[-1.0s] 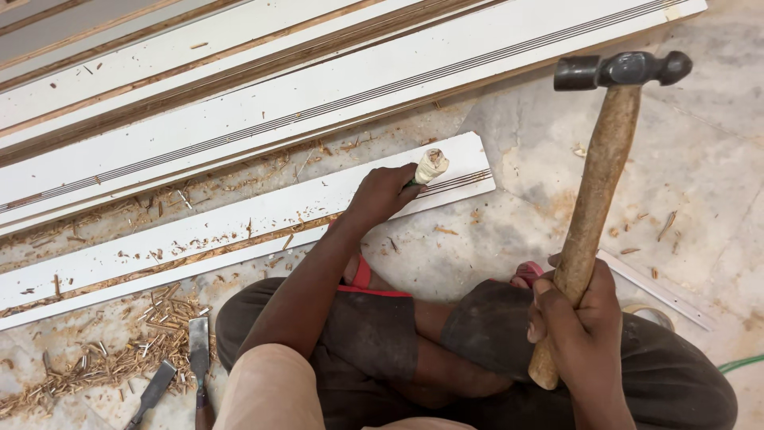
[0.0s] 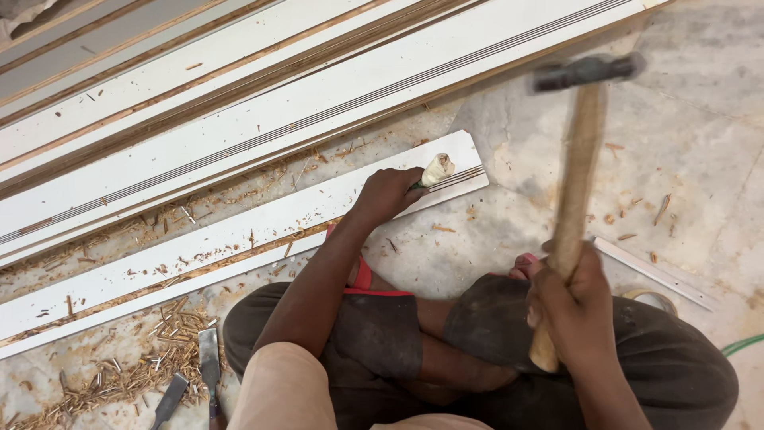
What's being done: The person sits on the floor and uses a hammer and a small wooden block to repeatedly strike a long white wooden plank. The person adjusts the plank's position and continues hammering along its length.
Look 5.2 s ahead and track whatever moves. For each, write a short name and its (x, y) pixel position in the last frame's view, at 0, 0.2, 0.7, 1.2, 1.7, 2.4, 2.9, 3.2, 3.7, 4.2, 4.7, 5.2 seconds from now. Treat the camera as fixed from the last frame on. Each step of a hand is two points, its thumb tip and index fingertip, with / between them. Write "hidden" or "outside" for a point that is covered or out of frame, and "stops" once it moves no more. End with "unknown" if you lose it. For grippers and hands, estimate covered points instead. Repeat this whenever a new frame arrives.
ball-peen hammer with wooden handle: (577, 189) (487, 241) (497, 240) (500, 236) (483, 253) (504, 224) (507, 216) (515, 209) (502, 213) (561, 177) (546, 189) (515, 205)
chisel with white taped handle: (431, 176) (431, 176) (433, 177) (439, 174) (413, 177) (410, 168) (409, 170) (408, 170) (409, 167) (412, 169) stops
left hand: (425, 191)/(421, 183) (424, 193)/(420, 182) (425, 194)/(417, 186) (429, 190)/(424, 182) (402, 189)/(398, 187) (410, 186)/(398, 177) (408, 187)/(397, 179) (407, 187)/(396, 178) (409, 184)/(395, 178) (411, 186)/(401, 178) stops
right hand: (532, 272)/(539, 262) (473, 294)/(482, 286) (482, 289)/(488, 279) (483, 277)/(491, 270) (474, 288)/(475, 281) (485, 271)/(488, 260) (488, 267)/(492, 256) (493, 265)/(496, 249) (485, 269)/(489, 255) (520, 264)/(530, 246) (503, 265)/(513, 257) (488, 261)/(497, 253)

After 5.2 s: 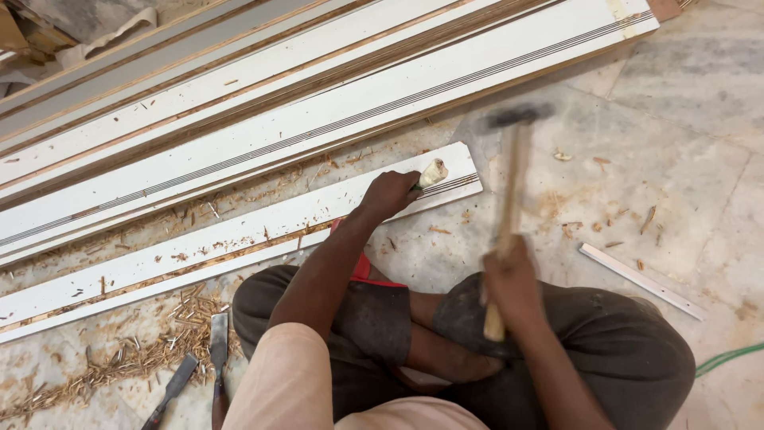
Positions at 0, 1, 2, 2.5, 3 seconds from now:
ball-peen hammer with wooden handle: (511, 205) (493, 221) (495, 218) (469, 231) (483, 241)
chisel with white taped handle: (426, 178) (409, 172) (418, 178) (389, 185) (367, 183)
left hand: (420, 194)/(415, 187) (412, 186)/(404, 179) (418, 193)/(409, 187) (384, 197)/(378, 193) (361, 191)/(365, 177)
right hand: (485, 254)/(495, 250) (477, 258)/(481, 252) (478, 265)/(482, 256) (458, 271)/(462, 263) (468, 262)/(471, 266)

